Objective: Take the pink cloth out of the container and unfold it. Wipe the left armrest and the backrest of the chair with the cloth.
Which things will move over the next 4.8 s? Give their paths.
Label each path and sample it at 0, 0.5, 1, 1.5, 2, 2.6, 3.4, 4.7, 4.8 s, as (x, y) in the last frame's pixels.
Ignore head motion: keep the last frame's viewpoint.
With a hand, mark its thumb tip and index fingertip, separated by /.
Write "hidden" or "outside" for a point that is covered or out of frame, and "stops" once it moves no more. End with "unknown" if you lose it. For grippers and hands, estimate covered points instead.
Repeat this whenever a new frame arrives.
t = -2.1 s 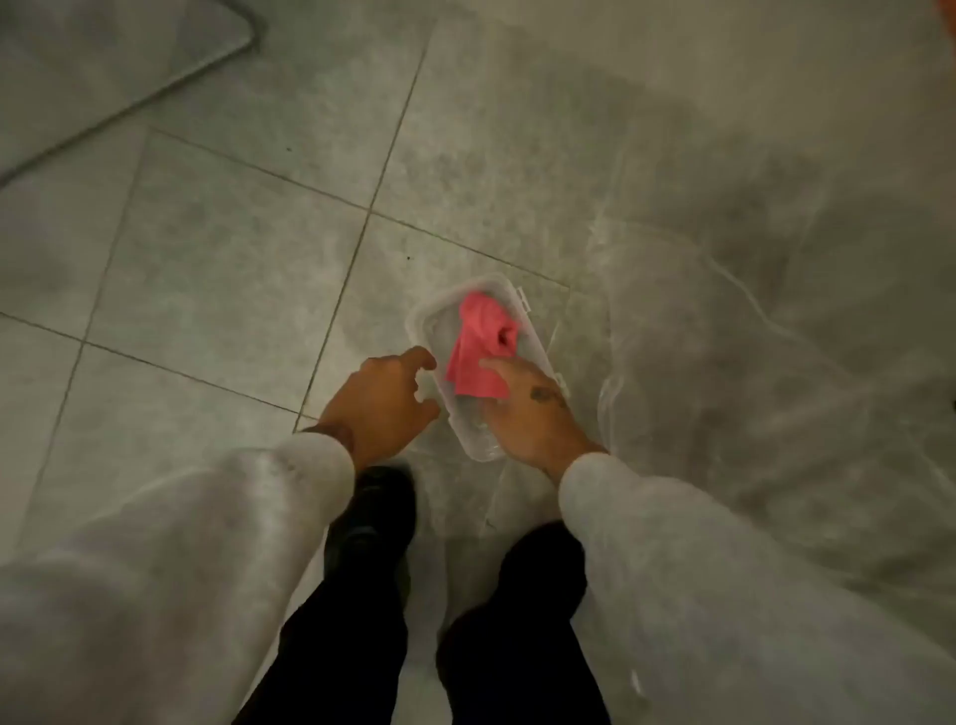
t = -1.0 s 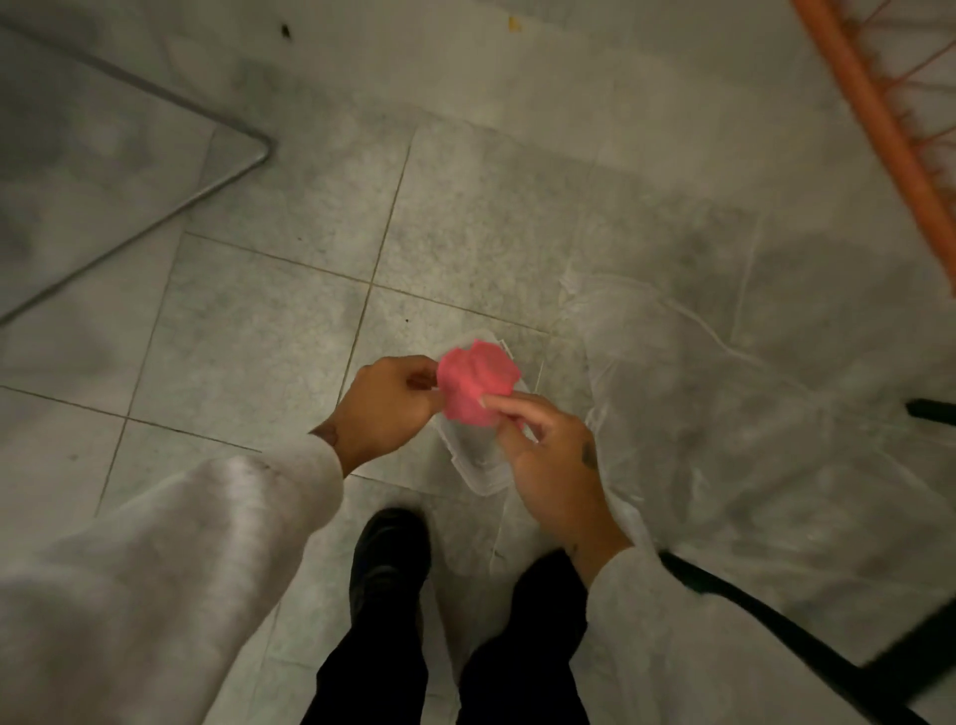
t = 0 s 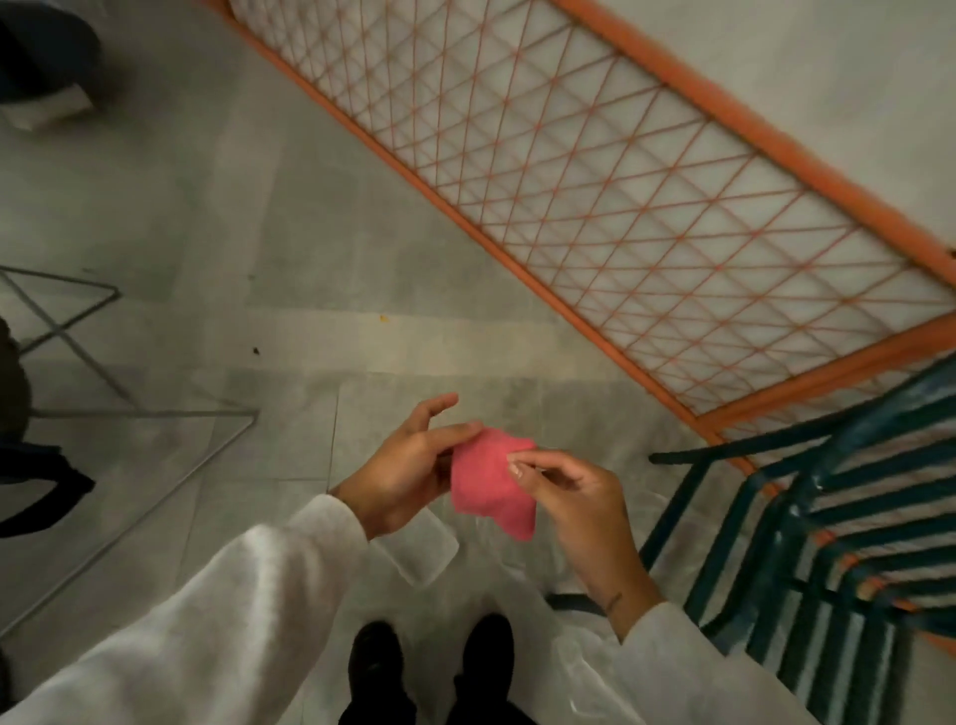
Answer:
pink cloth: (491, 480) (637, 436) outside outside outside outside (809, 626) (785, 613) (787, 618)
left hand: (483, 428)/(469, 399) (655, 405)/(682, 330) outside outside outside outside (749, 609)/(751, 584) stops
right hand: (513, 470)/(510, 460) (709, 429)/(726, 390) outside outside outside outside (806, 650)/(798, 610) (786, 633)/(765, 599) (789, 639)/(764, 603)

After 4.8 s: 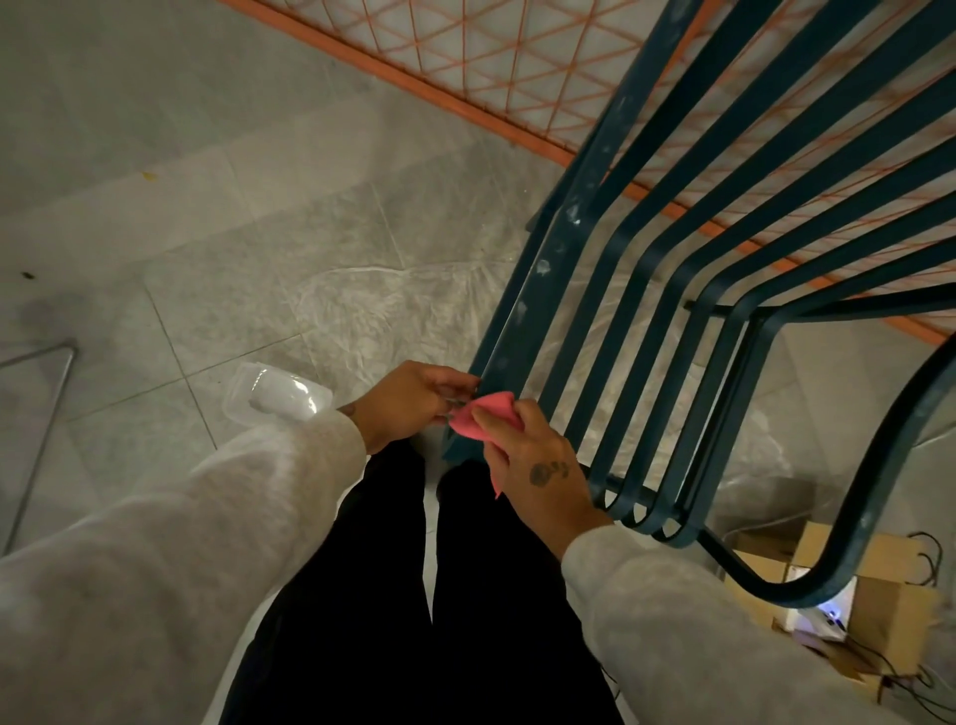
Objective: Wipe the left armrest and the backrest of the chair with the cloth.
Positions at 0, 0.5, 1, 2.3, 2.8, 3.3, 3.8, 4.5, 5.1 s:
pink cloth: (487, 414) (508, 389) (503, 399) (498, 387) (478, 430) (512, 391) (531, 298) (518, 356) (518, 353)
left hand: (453, 413)/(478, 384) (475, 403)/(483, 373) (477, 401)/(484, 372) (454, 412)/(484, 381) (460, 401)/(484, 382) (483, 368)/(495, 338) (494, 362)/(501, 329) stops
right hand: (488, 436)/(465, 406) (508, 402)/(494, 366) (499, 414)/(486, 382) (498, 407)/(485, 377) (485, 449)/(463, 431) (508, 400)/(497, 374) (534, 306)/(525, 280) (514, 376)/(500, 342) (517, 372)/(503, 342)

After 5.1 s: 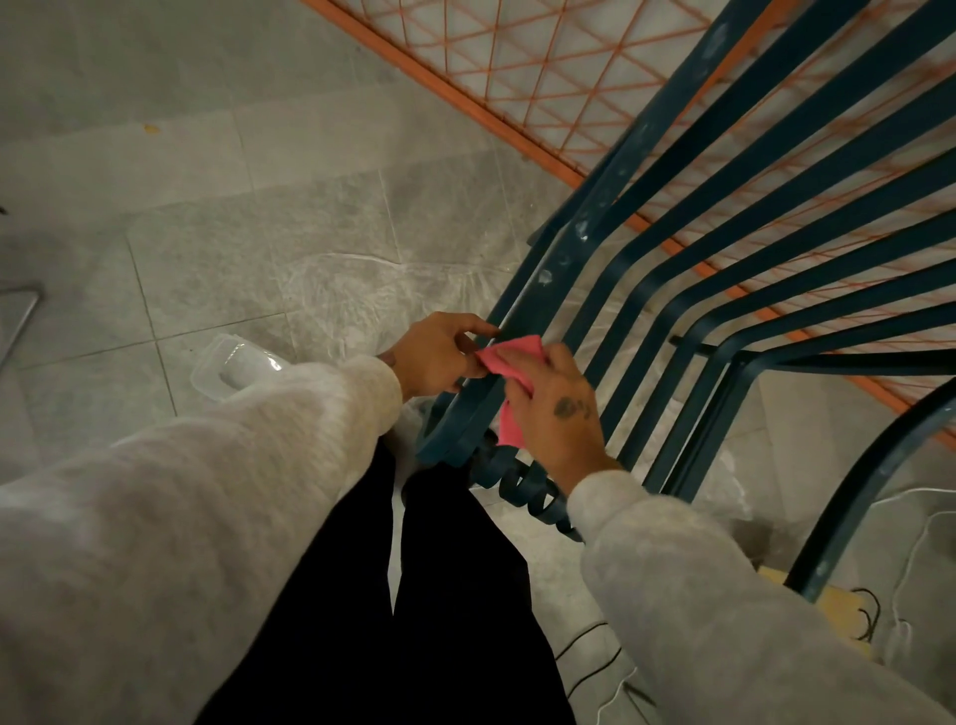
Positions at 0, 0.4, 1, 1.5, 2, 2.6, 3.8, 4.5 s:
pink cloth: (509, 359) (506, 360) (512, 351) (515, 339) (522, 329) (509, 347) (519, 443) (454, 387)
left hand: (486, 369)/(499, 334) (486, 369)/(499, 336) (485, 371)/(499, 335) (487, 372)/(499, 336) (486, 370)/(498, 335) (486, 371)/(500, 334) (428, 333)/(447, 357) (434, 322)/(456, 358)
right hand: (506, 378)/(496, 346) (503, 382)/(494, 346) (512, 371)/(499, 337) (516, 357)/(511, 325) (523, 344)/(520, 314) (509, 369)/(506, 335) (419, 427)/(425, 415) (451, 414)/(440, 394)

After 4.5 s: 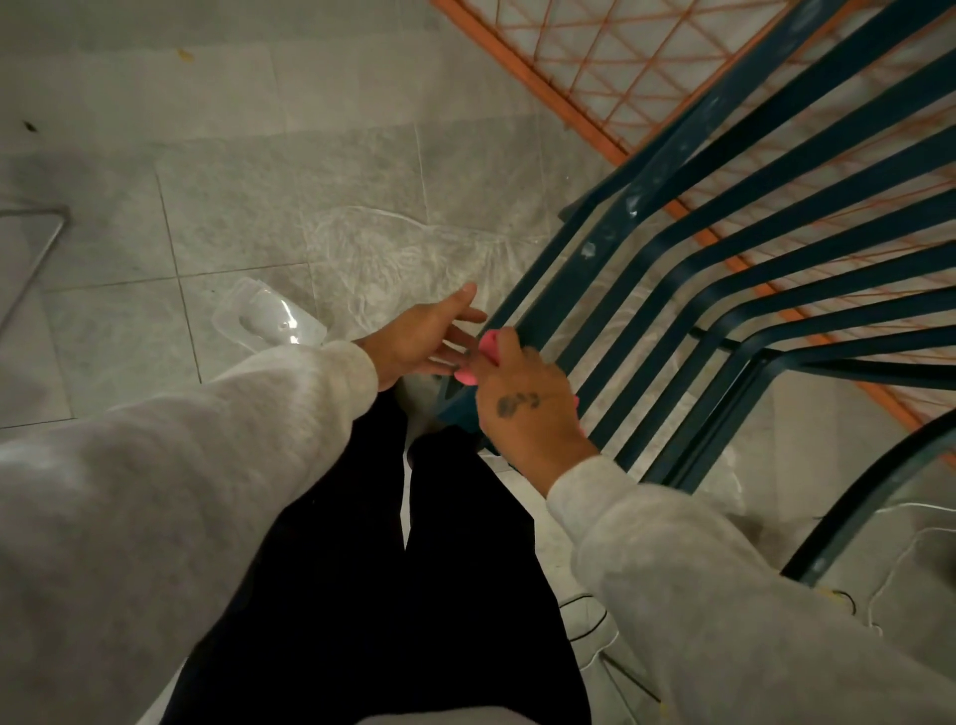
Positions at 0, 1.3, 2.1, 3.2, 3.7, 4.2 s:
pink cloth: (487, 351) (518, 413) (653, 275) (594, 253) (582, 267) (577, 289)
left hand: (476, 283)/(490, 323) (540, 314)/(535, 319) (553, 297)/(576, 264) (556, 294)/(572, 259) stops
right hand: (482, 377)/(472, 356) (530, 368)/(533, 357) (642, 280)/(650, 242) (596, 280)/(590, 239) (585, 293)/(575, 252) (583, 308)/(576, 264)

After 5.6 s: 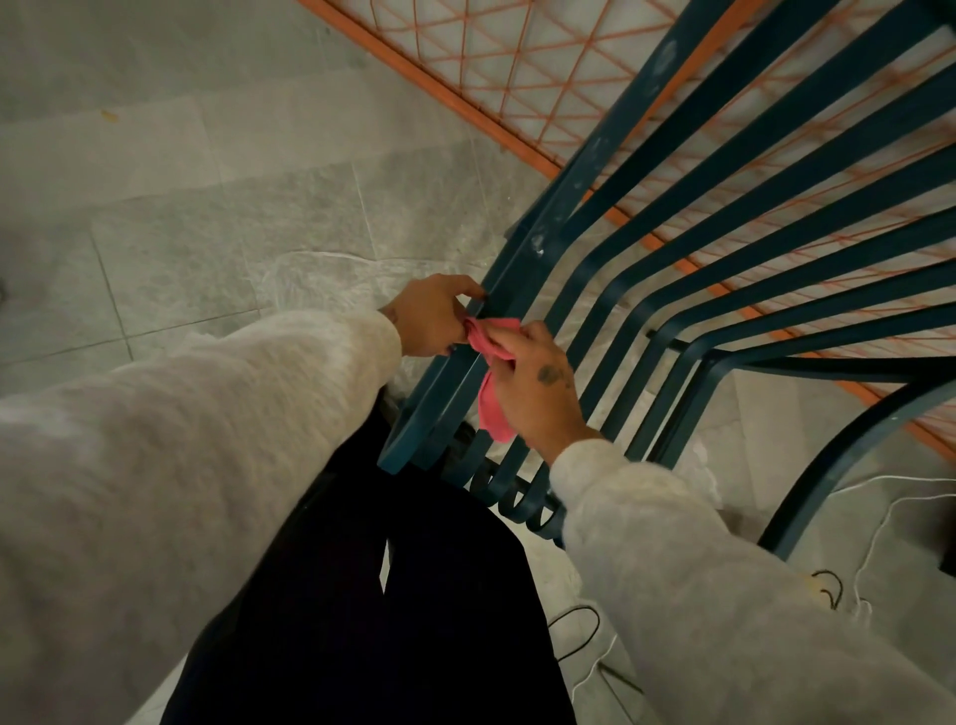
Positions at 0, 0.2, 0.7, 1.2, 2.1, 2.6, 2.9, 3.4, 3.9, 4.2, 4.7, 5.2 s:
pink cloth: (491, 342) (513, 297) (522, 272) (517, 276) (491, 282) (520, 323) (503, 364) (554, 340) (566, 253) (540, 257) (552, 209) (534, 241)
left hand: (473, 338)/(488, 297) (471, 337)/(487, 298) (470, 338)/(487, 299) (469, 337)/(485, 298) (472, 336)/(470, 268) (467, 335)/(495, 271) (470, 336)/(497, 273) (522, 275)/(516, 238) (531, 275)/(529, 257) (534, 264)/(526, 251) (531, 275)/(527, 261) (530, 274)/(527, 284)
right hand: (492, 350)/(479, 321) (521, 307)/(506, 280) (536, 287)/(526, 253) (530, 293)/(520, 258) (500, 309)/(486, 287) (533, 291)/(532, 274) (513, 324)/(512, 308) (560, 288)/(558, 284) (559, 252)/(564, 224) (530, 267)/(532, 244) (549, 220)/(549, 196) (532, 253)/(536, 228)

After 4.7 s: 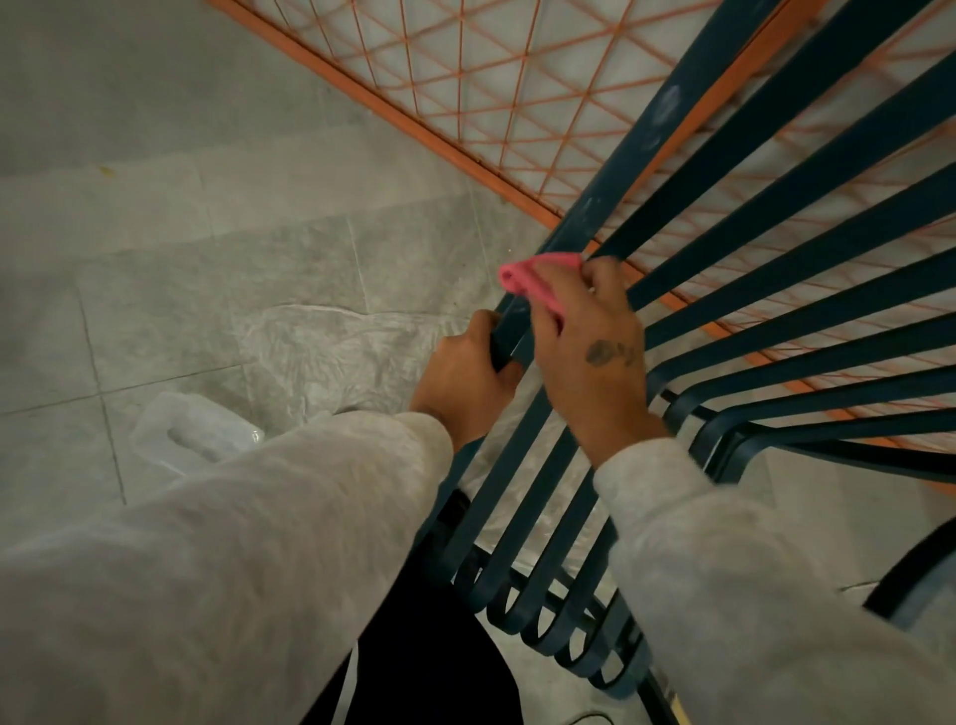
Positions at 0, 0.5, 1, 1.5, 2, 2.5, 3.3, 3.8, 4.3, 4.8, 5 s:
pink cloth: (535, 281) (513, 318) (504, 335) (512, 326) (524, 300) (556, 280) (540, 363) (536, 384) (613, 248) (483, 285) (503, 314)
left hand: (513, 353)/(510, 337) (512, 352)/(507, 367) (508, 353)/(505, 370) (512, 348)/(510, 365) (510, 350)/(504, 361) (511, 352)/(502, 359) (515, 350)/(502, 353) (510, 352)/(498, 352) (505, 358)/(490, 375) (509, 365)/(502, 374) (526, 364)/(517, 367)
right hand: (530, 294)/(531, 266) (511, 333)/(516, 301) (500, 347)/(501, 317) (507, 332)/(505, 303) (524, 309)/(524, 283) (549, 284)/(554, 253) (540, 335)/(540, 315) (540, 337)/(542, 318) (505, 262)/(517, 247) (514, 284)/(513, 272) (494, 304)/(492, 296)

